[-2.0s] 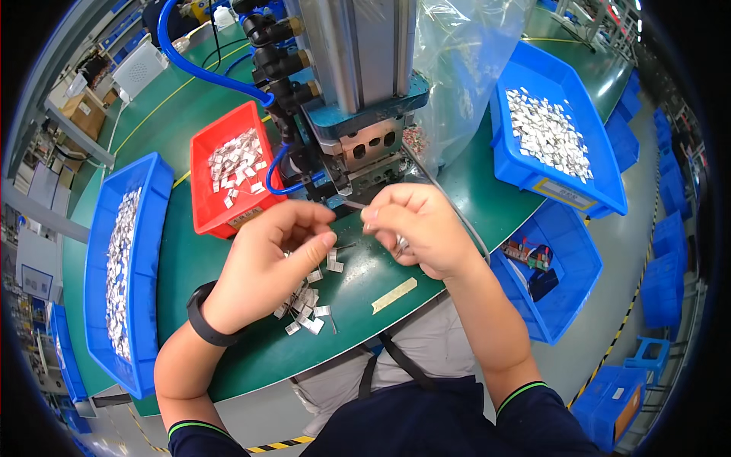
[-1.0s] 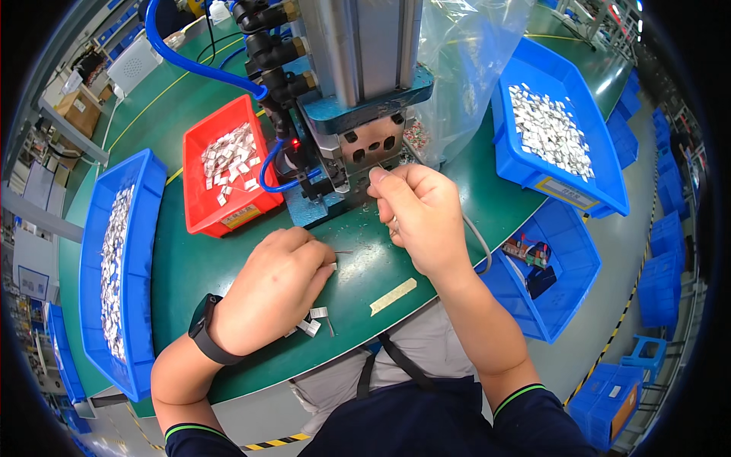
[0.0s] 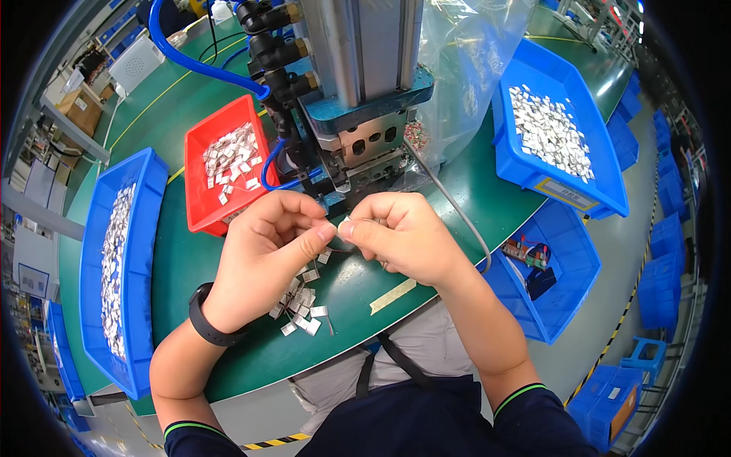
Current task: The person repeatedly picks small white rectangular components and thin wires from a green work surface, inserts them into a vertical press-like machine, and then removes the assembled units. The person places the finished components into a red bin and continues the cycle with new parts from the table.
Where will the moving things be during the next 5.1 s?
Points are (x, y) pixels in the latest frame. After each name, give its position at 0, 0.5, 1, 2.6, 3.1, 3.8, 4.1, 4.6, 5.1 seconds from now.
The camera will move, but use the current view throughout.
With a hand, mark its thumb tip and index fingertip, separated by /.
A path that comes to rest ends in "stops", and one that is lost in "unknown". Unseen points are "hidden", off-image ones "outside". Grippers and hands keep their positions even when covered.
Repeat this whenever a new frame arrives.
white component with wire leads: (342, 226) (380, 179) (375, 172) hidden hidden hidden hidden hidden hidden
white component with wire leads: (323, 257) (323, 257) (319, 259) (380, 178) (376, 184) hidden hidden hidden hidden
white component with wire leads: hidden hidden hidden hidden hidden (344, 239) (373, 205) (379, 180) (374, 183)
handful of white components: (400, 224) (406, 216) (397, 211) (402, 207) (400, 221) (378, 253) (402, 236) (401, 217) (397, 215)
left hand: (331, 232)/(320, 216) (323, 268)/(330, 242) (324, 267)/(322, 252) (306, 275)/(307, 259) (311, 279)/(308, 267) (322, 229)/(322, 214) (320, 230)/(313, 210) (309, 256)/(306, 240) (300, 269)/(297, 248)
right hand: (345, 228)/(348, 239) (387, 173)/(386, 192) (380, 167)/(379, 188) (390, 167)/(392, 189) (379, 183)/(378, 190) (341, 229)/(348, 235) (377, 193)/(382, 208) (388, 169)/(394, 190) (381, 171)/(388, 189)

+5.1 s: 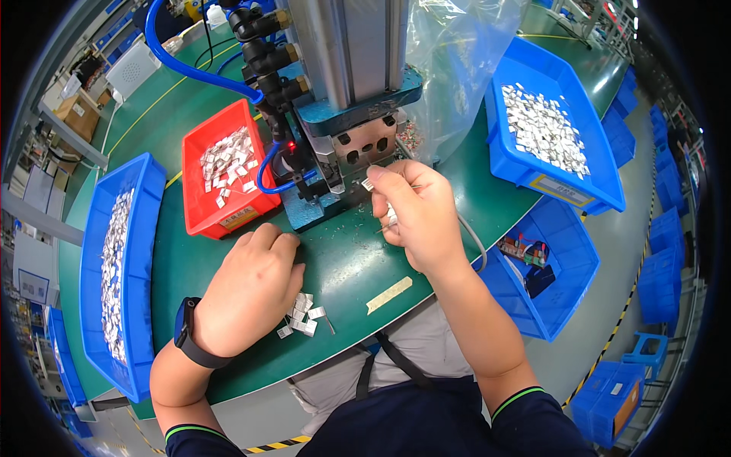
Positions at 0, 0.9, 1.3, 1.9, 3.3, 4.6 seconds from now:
white component with wire leads: hidden (328, 248) (331, 244) (327, 251) (357, 185) (382, 211)
handful of white components: (391, 215) (388, 232) (379, 259) (366, 236) (395, 215) (403, 227)
left hand: (297, 270)/(293, 250) (307, 235)/(308, 215) (312, 240)/(309, 204) (324, 233)/(311, 207) (321, 228)/(310, 216) (291, 270)/(299, 253)
right hand: (374, 172)/(382, 189) (363, 200)/(365, 214) (340, 234)/(346, 244) (334, 244)/(340, 247) (367, 181)/(373, 195) (387, 198)/(391, 205)

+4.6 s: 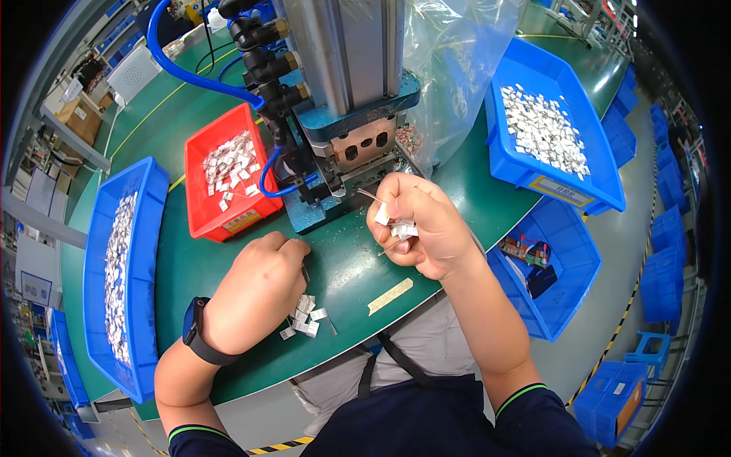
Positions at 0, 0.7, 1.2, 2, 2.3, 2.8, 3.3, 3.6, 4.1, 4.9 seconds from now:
white component with wire leads: hidden (319, 252) (333, 229) (370, 191) (373, 182) (370, 181) hidden hidden hidden hidden
white component with wire leads: hidden hidden hidden hidden hidden (345, 230) (355, 235) (359, 238) (367, 245) (369, 255)
handful of white components: (403, 230) (408, 233) (388, 249) (403, 218) (402, 211) (392, 214) (427, 210) (567, 134) hidden hidden
left hand: (294, 272)/(301, 256) (318, 253)/(320, 227) (321, 229)/(328, 222) (339, 251)/(332, 238) (345, 259)/(340, 242) (331, 329)/(299, 264) (337, 265)/(345, 241) (346, 257)/(364, 229) (358, 250)/(347, 207) (349, 257)/(351, 247)
right hand: (387, 201)/(392, 208) (390, 210)/(403, 204) (355, 226)/(358, 233) (377, 184)/(382, 200) (380, 175)/(384, 191) (372, 178)/(372, 194) (418, 163)/(418, 189) (554, 96)/(553, 118) (421, 227)/(419, 213) (369, 260)/(372, 262)

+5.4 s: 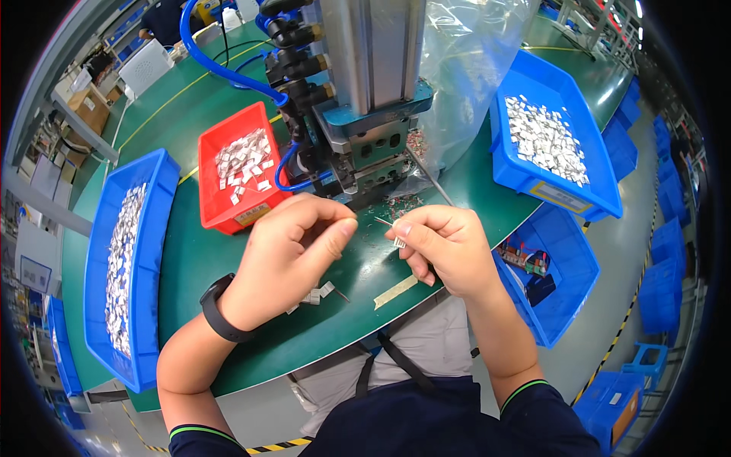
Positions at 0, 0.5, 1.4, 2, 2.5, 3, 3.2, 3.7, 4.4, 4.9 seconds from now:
white component with wire leads: (400, 239) (377, 249) (382, 245) (385, 242) (380, 195) (376, 189) (376, 189) (383, 206) (376, 216) (380, 217)
white component with wire leads: hidden hidden hidden hidden hidden hidden hidden hidden (328, 285) (341, 274)
small pile of white components: (313, 296) (313, 296) (313, 296) (313, 296) (313, 296) (313, 296) (313, 296) (313, 296) (308, 280) (323, 270)
left hand: (346, 230)/(343, 218) (360, 245)/(357, 241) (359, 261)/(356, 265) (369, 263)/(369, 250) (376, 304)/(384, 290) (377, 304)/(387, 288) (377, 303)/(388, 287) (376, 304)/(383, 291) (330, 295)/(298, 242) (340, 287)/(319, 235)
right hand: (403, 226)/(394, 234) (384, 247)/(379, 249) (400, 268)/(405, 266) (395, 243)/(388, 248) (385, 183)/(392, 199) (384, 178)/(391, 194) (383, 177)/(392, 195) (388, 190)/(393, 202) (379, 210)/(377, 210) (387, 210)/(383, 209)

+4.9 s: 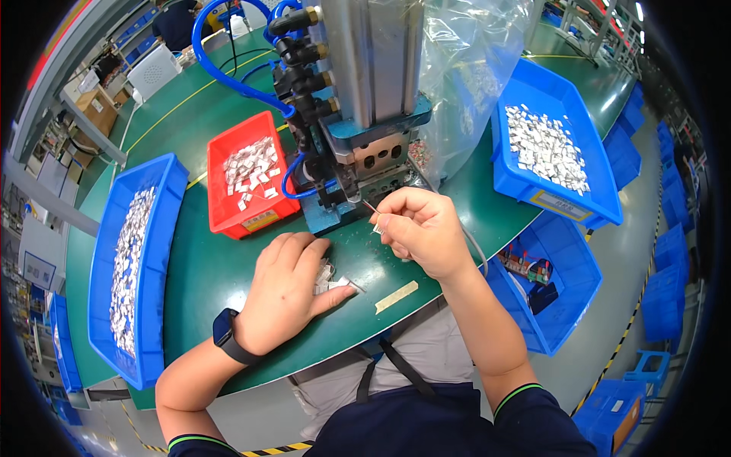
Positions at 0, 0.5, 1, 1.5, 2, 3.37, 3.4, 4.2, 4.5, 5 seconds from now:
white component with wire leads: (342, 282) (345, 282) (345, 282) (345, 282) (343, 282) (371, 267) (377, 265) (384, 195) (384, 196) (390, 207)
small pile of white components: (324, 278) (317, 284) (314, 284) (315, 284) (313, 264) (308, 284) stops
left hand: (341, 295)/(321, 244) (322, 295)/(317, 270) (325, 290)/(317, 270) (326, 287)/(316, 273) (315, 274)/(317, 250) (359, 247)/(361, 257) (355, 248)/(356, 254) (298, 265)/(311, 248) (297, 260)/(304, 249) (302, 267)/(297, 256)
right hand: (385, 220)/(382, 219) (537, 299)/(552, 273) (482, 443)/(518, 396) outside/(580, 453) (357, 299)/(356, 279) (379, 262)/(382, 277) (382, 254)/(386, 269) (386, 188)/(392, 201) (387, 188)/(393, 200) (393, 198)/(394, 205)

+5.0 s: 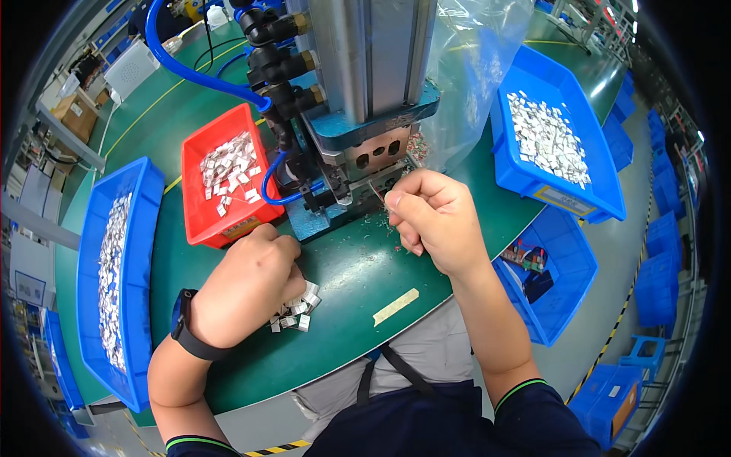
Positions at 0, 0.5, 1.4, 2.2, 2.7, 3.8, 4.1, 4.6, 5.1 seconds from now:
white component with wire leads: hidden (340, 231) (381, 205) (382, 190) (383, 206) hidden hidden hidden hidden
left hand: (292, 275)/(287, 262) (328, 225)/(328, 216) (341, 252)/(338, 244) (307, 293)/(313, 273) (295, 298)/(305, 283) (349, 251)/(345, 241) (326, 298)/(326, 277) (306, 297)/(307, 277) (295, 293)/(295, 282)
right hand: (394, 196)/(394, 204) (362, 230)/(358, 238) (390, 193)/(391, 209) (394, 179)/(394, 198) (394, 197)/(395, 210) (385, 197)/(386, 217) (383, 189)/(385, 208) (383, 188)/(384, 208) (391, 200)/(393, 215)

